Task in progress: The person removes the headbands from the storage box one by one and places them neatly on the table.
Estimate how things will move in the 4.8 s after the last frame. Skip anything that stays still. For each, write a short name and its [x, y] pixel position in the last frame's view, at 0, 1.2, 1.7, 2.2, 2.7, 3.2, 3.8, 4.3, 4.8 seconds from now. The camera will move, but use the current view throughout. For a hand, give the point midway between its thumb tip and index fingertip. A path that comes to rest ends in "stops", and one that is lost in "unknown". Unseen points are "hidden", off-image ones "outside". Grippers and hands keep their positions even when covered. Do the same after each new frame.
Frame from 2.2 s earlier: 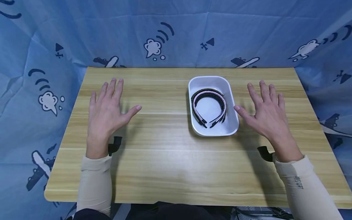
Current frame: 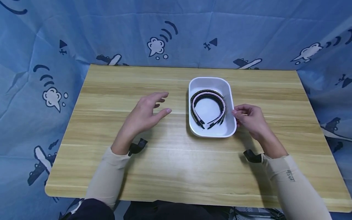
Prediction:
white plastic storage box: [212, 108] [202, 113] [199, 115] [197, 116] stops
pink toothed headband: [208, 108] [200, 113] [198, 114] [196, 116] stops
dark olive toothed headband: [208, 105] [199, 110] [197, 111] [195, 114] stops
left hand: [176, 102] [198, 103] [204, 102] [209, 101] [211, 100] [211, 101] [209, 105] [203, 108] [205, 106]
right hand: [238, 112] [229, 118] [226, 120] stops

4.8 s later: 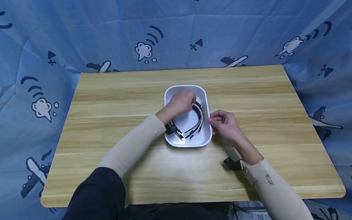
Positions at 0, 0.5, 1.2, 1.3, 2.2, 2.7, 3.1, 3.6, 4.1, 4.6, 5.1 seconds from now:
pink toothed headband: [186, 117] [186, 117] [185, 113] [185, 113] [178, 108] [169, 103] [160, 100] [151, 98] [145, 99] stops
left hand: [194, 105] [197, 105] [196, 101] [195, 100] [188, 91] [180, 86] [170, 83] [161, 82] [155, 83] [155, 84] [155, 86]

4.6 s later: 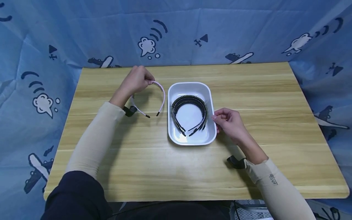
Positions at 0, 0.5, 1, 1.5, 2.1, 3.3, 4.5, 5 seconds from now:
pink toothed headband: [149, 97] [149, 98] [149, 100] [150, 102] [151, 106] stops
left hand: [159, 81] [158, 83] [159, 85] [160, 89] [161, 92] [161, 94] [184, 85] [191, 87]

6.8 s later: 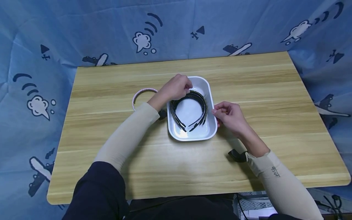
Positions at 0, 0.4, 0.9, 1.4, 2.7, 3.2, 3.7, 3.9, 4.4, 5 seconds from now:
dark olive toothed headband: [189, 106] [189, 106] [189, 106] [189, 106] [189, 105] [190, 105] [190, 104] [189, 103] [189, 102] [186, 99]
left hand: [196, 90] [195, 91] [196, 91] [194, 92] [193, 92] [196, 93] [199, 91] [199, 90] [200, 88] [198, 81]

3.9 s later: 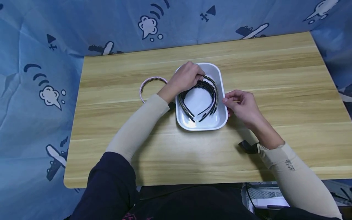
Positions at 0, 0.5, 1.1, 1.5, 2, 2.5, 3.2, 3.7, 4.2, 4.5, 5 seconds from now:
dark olive toothed headband: [198, 93] [198, 91] [195, 88] [190, 86] [182, 83] [175, 82] [164, 83] [154, 84] [145, 85] [141, 86] [134, 89]
left hand: [209, 78] [209, 76] [208, 69] [203, 66] [194, 64] [186, 63] [174, 63] [165, 65] [156, 66] [151, 68] [144, 71]

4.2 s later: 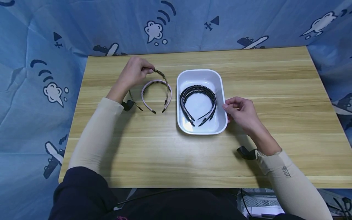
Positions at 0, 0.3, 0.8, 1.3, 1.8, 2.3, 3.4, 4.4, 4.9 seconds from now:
dark olive toothed headband: [149, 87] [144, 88] [137, 90] [131, 92] [125, 94] [123, 96] [125, 97] stops
left hand: [160, 69] [155, 71] [148, 73] [141, 76] [135, 77] [133, 79] stops

